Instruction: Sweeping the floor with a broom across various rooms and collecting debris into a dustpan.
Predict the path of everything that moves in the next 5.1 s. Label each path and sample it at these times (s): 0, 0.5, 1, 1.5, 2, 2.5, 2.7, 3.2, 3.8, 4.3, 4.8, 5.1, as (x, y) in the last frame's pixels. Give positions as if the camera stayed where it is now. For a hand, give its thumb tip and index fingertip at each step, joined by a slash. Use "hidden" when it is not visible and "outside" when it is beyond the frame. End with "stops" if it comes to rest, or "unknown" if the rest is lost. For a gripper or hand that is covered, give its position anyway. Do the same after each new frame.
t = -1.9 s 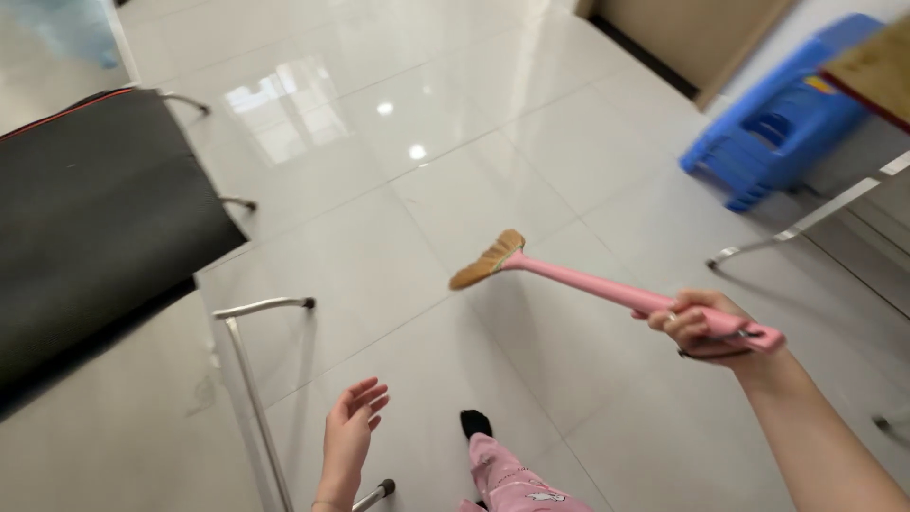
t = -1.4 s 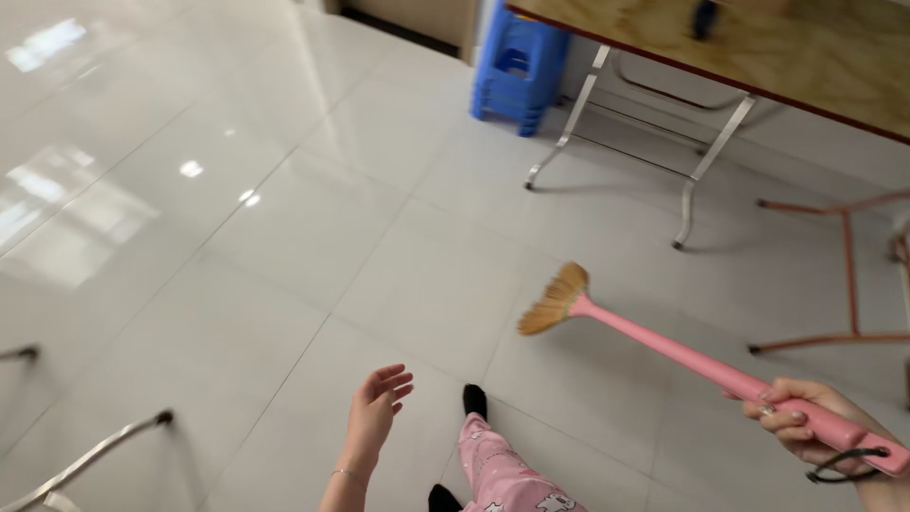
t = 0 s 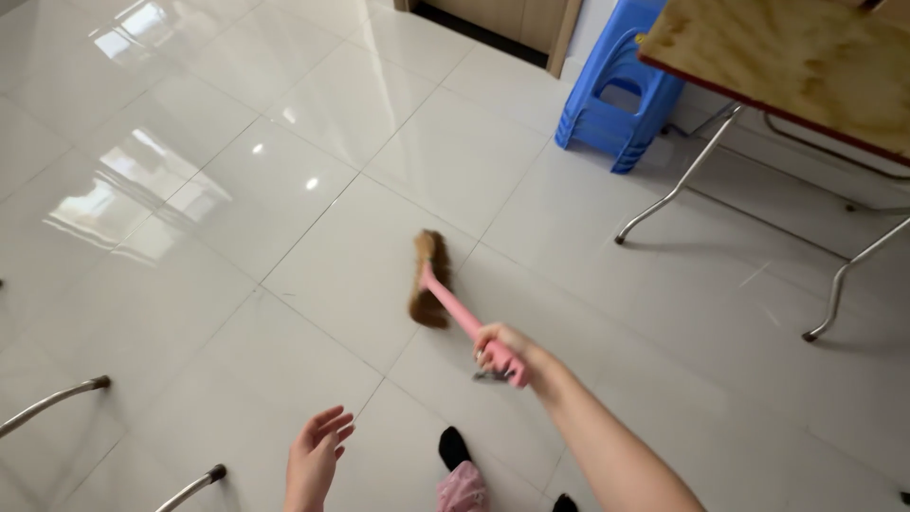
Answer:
straw broom with pink handle: (452, 306) (595, 303) (858, 343) (653, 242) (502, 166) (629, 145) (623, 128) (462, 98) (450, 53) (531, 38) (376, 60) (344, 37)
left hand: (332, 432)/(344, 406) (377, 349)/(394, 329) (502, 268)/(514, 256) (498, 260)/(502, 246) (418, 240)/(423, 227) (387, 171)/(400, 158) (362, 152)/(373, 139) (341, 128)/(344, 117) (341, 115)/(342, 108) (346, 117)/(350, 110) (291, 116)/(296, 111) (282, 107)/(287, 103)
right hand: (480, 347)/(487, 347) (679, 375)/(690, 388) (879, 388)/(889, 403) (641, 289)/(651, 290) (568, 184)/(566, 188) (680, 162)/(684, 171) (640, 134)/(648, 134) (466, 115)/(469, 114) (511, 31)/(517, 34) (558, 39)/(566, 43) (394, 75)/(399, 78) (388, 32)/(390, 37)

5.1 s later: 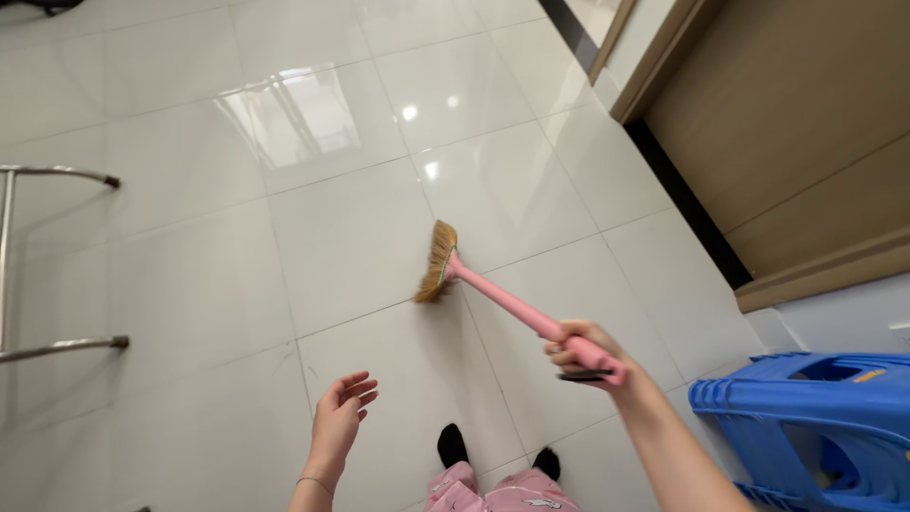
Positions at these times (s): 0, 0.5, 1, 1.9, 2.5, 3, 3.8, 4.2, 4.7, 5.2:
straw broom with pink handle: (502, 297) (771, 348) (796, 284) (666, 169) (822, 136) (667, 98) (759, 34) (683, 27) outside outside
left hand: (353, 403)/(370, 377) (490, 310)/(503, 289) (566, 255)/(567, 231) (537, 208)/(536, 195) (618, 180)/(618, 170) (624, 187)/(613, 179) (592, 91)/(591, 84) (580, 89)/(572, 85) (588, 97)/(576, 93) (583, 108)/(569, 98)
right hand: (559, 340)/(560, 339) (844, 419)/(850, 435) (809, 279)/(818, 276) (757, 183)/(752, 189) (848, 150)/(849, 159) (694, 121)/(696, 123) (832, 35)/(808, 46) (680, 48)/(696, 40) outside outside

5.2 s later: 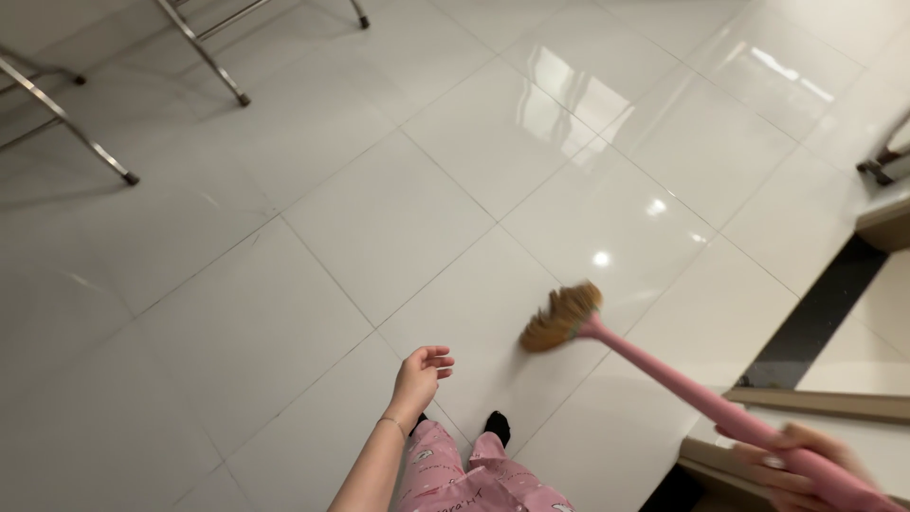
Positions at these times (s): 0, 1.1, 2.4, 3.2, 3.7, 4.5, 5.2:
straw broom with pink handle: (665, 375) (273, 342) (471, 125) (40, 324) (172, 177) (395, 32) (54, 159)
left hand: (426, 377)/(448, 355) (243, 402)/(257, 374) (294, 251)/(304, 233) (134, 424)/(134, 407) (165, 343)/(175, 335) (197, 183)/(211, 170) (94, 274)/(107, 258)
right hand: (765, 441)/(717, 440) (366, 379)/(345, 378) (522, 152)/(522, 148) (121, 317)/(129, 315) (226, 182)/(234, 185) (410, 67)/(416, 69) (117, 167)/(128, 172)

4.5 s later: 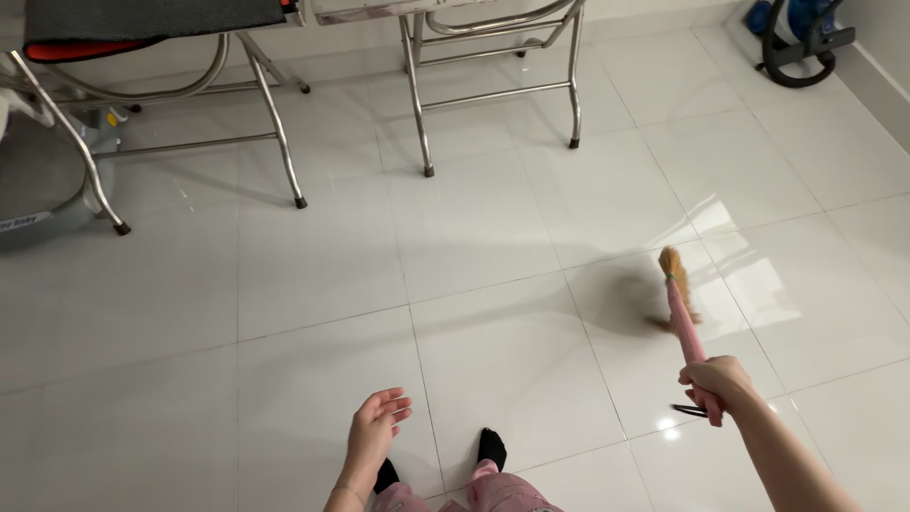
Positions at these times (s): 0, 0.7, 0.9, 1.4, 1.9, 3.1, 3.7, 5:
straw broom with pink handle: (682, 323) (267, 365) (212, 392) (495, 393) (654, 332) (320, 207) (634, 194) (460, 82)
left hand: (385, 419)/(403, 396) (233, 465)/(253, 437) (188, 496)/(210, 468) (340, 421)/(360, 398) (412, 367)/(429, 350) (266, 323)/(273, 305) (433, 203)/(451, 193) (354, 191)/(359, 191)
right hand: (687, 383)/(691, 385) (326, 425)/(329, 409) (259, 434)/(270, 430) (573, 465)/(576, 463) (660, 397)/(663, 399) (366, 224)/(375, 231) (638, 221)/(647, 229) (481, 109)/(484, 119)

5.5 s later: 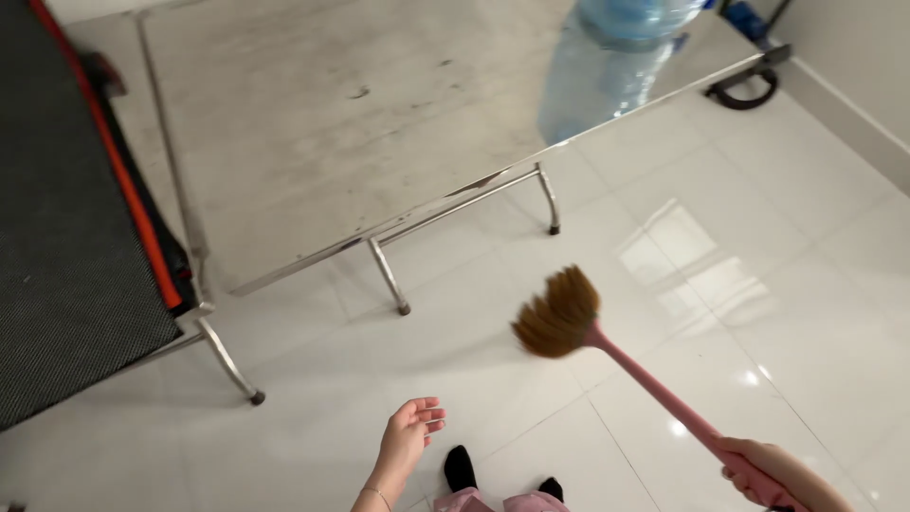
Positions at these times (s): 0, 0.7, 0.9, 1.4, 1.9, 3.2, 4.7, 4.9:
straw broom with pink handle: (647, 381) (627, 399) (586, 389) (738, 461) hidden (312, 337) outside outside
left hand: (417, 431)/(440, 406) (504, 450)/(522, 424) (540, 463)/(557, 435) (561, 496)/(577, 467) outside outside outside outside
right hand: (710, 437)/(719, 458) (708, 487)/(685, 462) (654, 447)/(656, 453) outside unknown

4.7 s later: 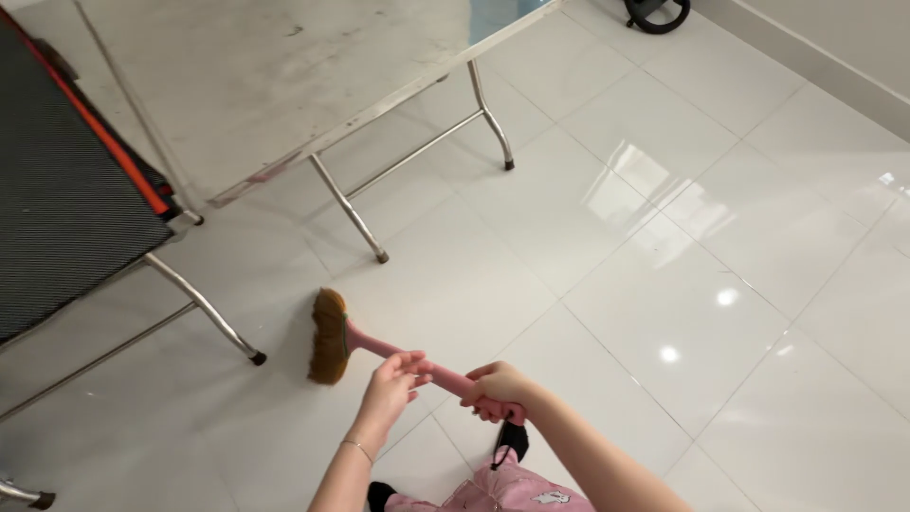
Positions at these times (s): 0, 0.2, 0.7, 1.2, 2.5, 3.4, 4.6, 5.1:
straw broom with pink handle: (398, 356) (486, 348) (704, 288) (582, 244) (881, 192) (686, 84) (797, 19) outside
left hand: (411, 377)/(426, 358) (444, 370)/(459, 351) (531, 337)/(547, 326) (520, 249)/(534, 244) (704, 175)/(709, 177) (661, 96)/(663, 101) (718, 28)/(720, 36) outside
right hand: (470, 403)/(465, 385) (561, 389)/(549, 379) (759, 353)/(746, 342) (639, 287)/(631, 288) outside (718, 106)/(712, 114) (855, 31)/(821, 47) (687, 4)/(676, 14)

